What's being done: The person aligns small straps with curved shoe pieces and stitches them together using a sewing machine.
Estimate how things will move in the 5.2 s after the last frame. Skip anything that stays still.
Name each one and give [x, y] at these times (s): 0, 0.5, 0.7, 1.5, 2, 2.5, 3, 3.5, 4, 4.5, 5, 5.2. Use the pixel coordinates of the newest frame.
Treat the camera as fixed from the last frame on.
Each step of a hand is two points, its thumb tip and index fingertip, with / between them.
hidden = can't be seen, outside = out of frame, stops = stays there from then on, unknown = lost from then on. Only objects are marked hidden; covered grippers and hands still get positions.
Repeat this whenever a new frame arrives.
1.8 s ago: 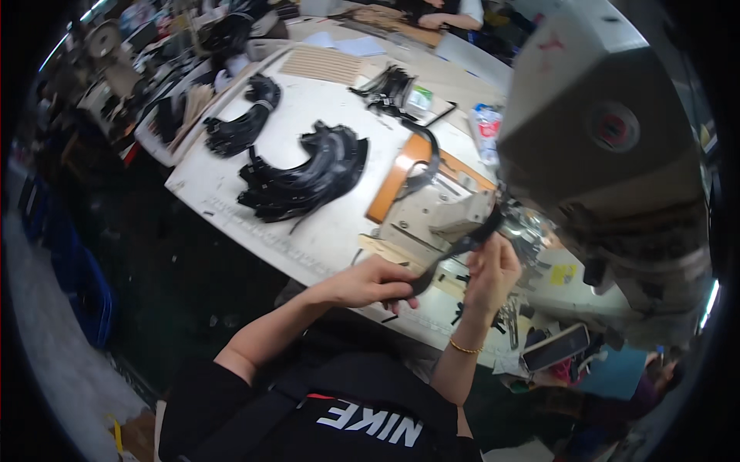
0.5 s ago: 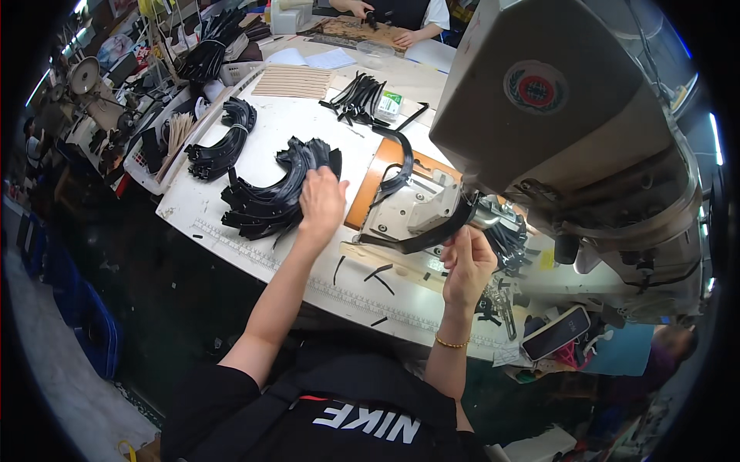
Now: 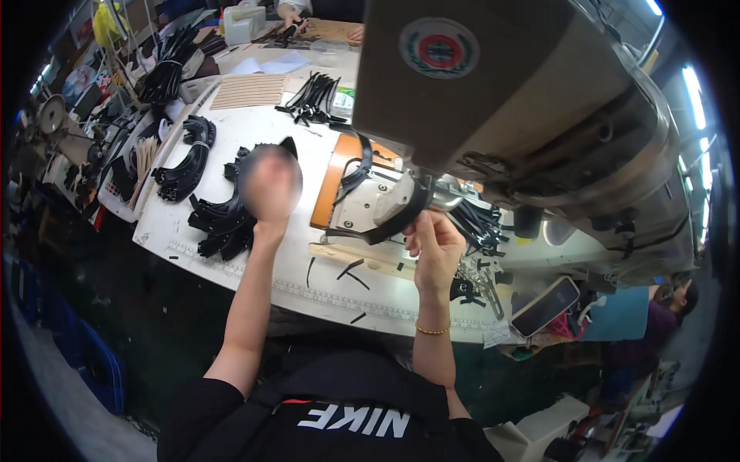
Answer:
long curved black shoe piece: [401, 219] [399, 222] [418, 210] [418, 223] [414, 218] [409, 213] [420, 201] [421, 199] [418, 195] [419, 199] stops
curved black notched shoe strip: [284, 150] [364, 220] [388, 229] [396, 227] [396, 223] [394, 217] [408, 197] stops
small black strap: hidden hidden hidden hidden hidden hidden [451, 226] [428, 212] [418, 204] [425, 212] stops
left hand: [293, 166]/[281, 160] [393, 189]/[393, 187] [402, 200]/[403, 201] [417, 199]/[416, 205] [409, 197]/[405, 205] [404, 201]/[400, 196] [415, 221]/[404, 200] [412, 217]/[403, 211] [406, 210]/[396, 212] [408, 214]/[395, 207] [411, 222]/[403, 212] [410, 225]/[404, 212]
right hand: [423, 214]/[412, 216] [421, 216]/[410, 219] [431, 214]/[419, 219] [440, 213]/[428, 216] [472, 218]/[467, 220] [459, 186]/[468, 188] [460, 229]/[460, 229] [437, 215]/[436, 219] [422, 205]/[416, 211] [435, 213]/[432, 226] stops

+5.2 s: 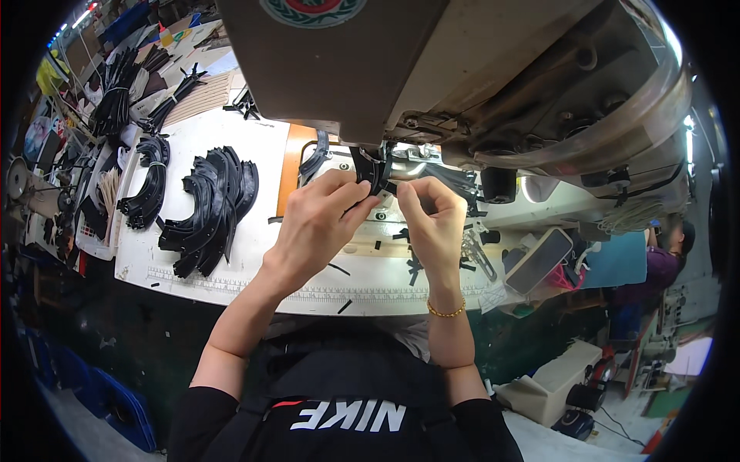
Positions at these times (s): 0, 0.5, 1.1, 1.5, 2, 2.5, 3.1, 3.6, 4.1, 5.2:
long curved black shoe piece: [376, 176] [375, 157] [387, 151] [383, 156] [372, 178] [369, 193] [360, 208] [354, 212] [369, 199] [369, 194]
curved black notched shoe strip: [364, 171] [369, 155] [382, 154] [375, 160] [352, 203] [342, 209] [346, 210] [343, 212] [356, 208] [343, 192]
small black strap: [391, 187] [408, 184] [420, 191] [427, 195] [392, 191] [387, 189] [387, 185] hidden hidden hidden
left hand: [374, 202]/[363, 191] [385, 199]/[373, 193] [381, 218]/[373, 206] [369, 211]/[372, 195] [366, 199]/[359, 193] [370, 184]/[360, 184] [375, 184]/[372, 181] [378, 166]/[376, 167] [372, 163]/[371, 157] [363, 201]/[357, 200]
right hand: [402, 186]/[401, 198] [417, 182]/[414, 193] [435, 196]/[436, 208] [434, 195]/[432, 209] [402, 189]/[402, 198] [393, 187]/[390, 193] [395, 184]/[395, 187] [432, 174]/[427, 173] [581, 230]/[584, 225] [364, 222]/[365, 223]

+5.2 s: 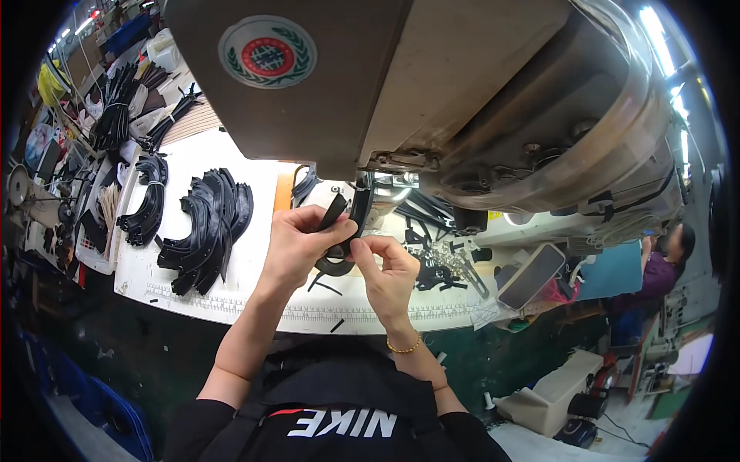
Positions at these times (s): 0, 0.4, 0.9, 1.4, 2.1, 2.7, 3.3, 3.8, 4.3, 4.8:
curved black notched shoe strip: [332, 217] [335, 208] [325, 202] [310, 228] [339, 223] [344, 214] stops
left hand: [351, 226]/[346, 225] [354, 216]/[351, 214] [341, 202]/[347, 202] [259, 165]/[276, 166] [338, 221]/[343, 214] [349, 203]/[347, 193] [350, 201]/[348, 199] [347, 205]/[339, 208] [343, 205]/[339, 199] [342, 206]/[337, 197]
right hand: [353, 245]/[354, 246] [365, 229]/[363, 231] [373, 213]/[373, 213] [319, 274]/[325, 271] [369, 198]/[367, 210] [355, 232]/[349, 236] [361, 232]/[353, 236] [359, 228]/[352, 234] [357, 227]/[350, 236] [373, 246]/[369, 250]

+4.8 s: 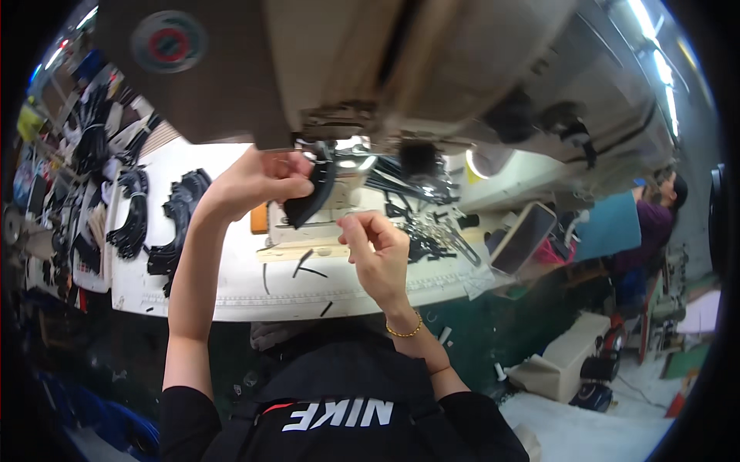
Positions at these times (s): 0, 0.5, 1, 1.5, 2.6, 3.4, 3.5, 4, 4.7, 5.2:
short black strap loop: hidden hidden [418, 218] [393, 235] [358, 264] [362, 254] [363, 257] [357, 208] [338, 183] [339, 180]
small metal buckle: hidden [433, 241] [449, 238] [405, 240] [357, 261] [364, 253] [365, 257] [361, 208] [341, 181] hidden
left hand: [310, 184]/[305, 177] [386, 261]/[387, 259] [412, 235]/[413, 234] [379, 234]/[375, 235] [351, 262]/[361, 267] [358, 263]/[354, 256] [355, 266]/[351, 259] [324, 193]/[296, 161] [314, 182]/[315, 167] [316, 182]/[308, 168]
right hand: [347, 222]/[344, 226] [434, 246]/[438, 238] [454, 242]/[455, 237] [410, 246]/[414, 244] [370, 270]/[362, 262] [368, 259]/[368, 252] [368, 262]/[368, 256] [362, 210]/[354, 208] [348, 181]/[336, 182] [346, 180]/[339, 182]

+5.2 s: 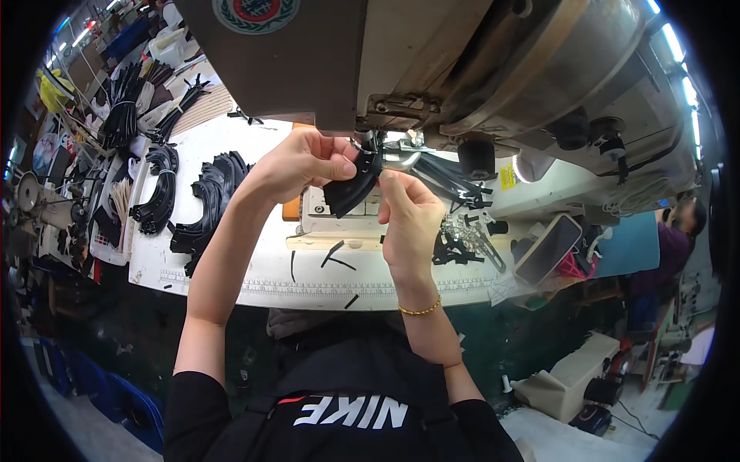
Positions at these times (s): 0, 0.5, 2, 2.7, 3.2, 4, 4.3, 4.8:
long curved black shoe piece: [360, 187] [359, 183] [371, 165] [366, 172] [358, 185] [359, 195] [370, 182] [374, 175]
curved black notched shoe strip: [353, 182] [352, 180] [364, 163] [356, 172] [346, 184] [348, 192] [361, 182] [367, 174]
left hand: [357, 173]/[349, 159] [306, 118]/[304, 107] [362, 179]/[358, 172] [363, 183]/[355, 170] [362, 165]/[363, 168] [370, 168]/[368, 174] [372, 165]/[368, 165] [369, 156]/[370, 156]
right hand: [387, 174]/[379, 175] [385, 172]/[380, 175] [386, 171]/[381, 175] [386, 170]/[381, 177] [384, 170]/[377, 178] [384, 176]/[372, 180] [445, 161]/[432, 165] [583, 211]/[587, 203]

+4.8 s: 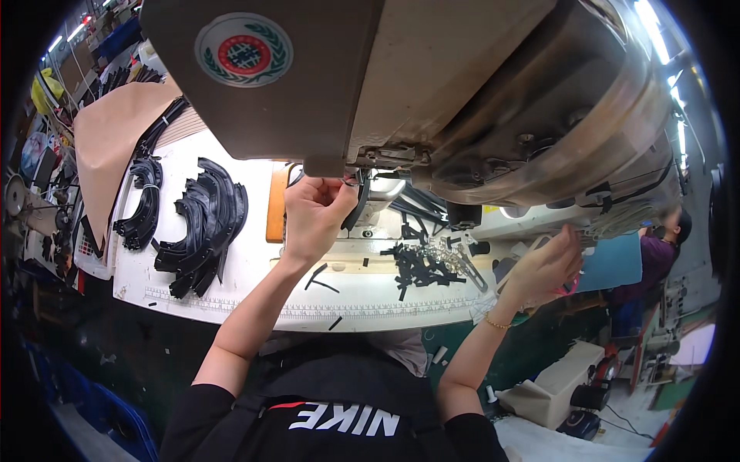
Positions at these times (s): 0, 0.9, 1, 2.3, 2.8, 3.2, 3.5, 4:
long curved black shoe piece: [358, 202] [354, 193] [345, 182] [278, 162] stops
curved black notched shoe strip: [353, 208] [349, 192] hidden hidden hidden hidden hidden hidden
long curved black shoe piece: hidden hidden hidden [222, 176] [217, 182] [310, 244] [284, 221] [279, 316]
left hand: [354, 184]/[354, 185] [347, 179]/[343, 183] [339, 165]/[336, 172] [256, 190]/[239, 184] [236, 224]/[217, 216] [303, 260]/[298, 247] [258, 241]/[257, 236] [328, 258]/[326, 263]
right hand: [564, 234]/[569, 226] [428, 228]/[439, 208] [427, 229]/[436, 209] [438, 231]/[433, 229] [346, 241]/[345, 232] [325, 230]/[330, 233] [354, 229]/[353, 230] [346, 260]/[348, 258]

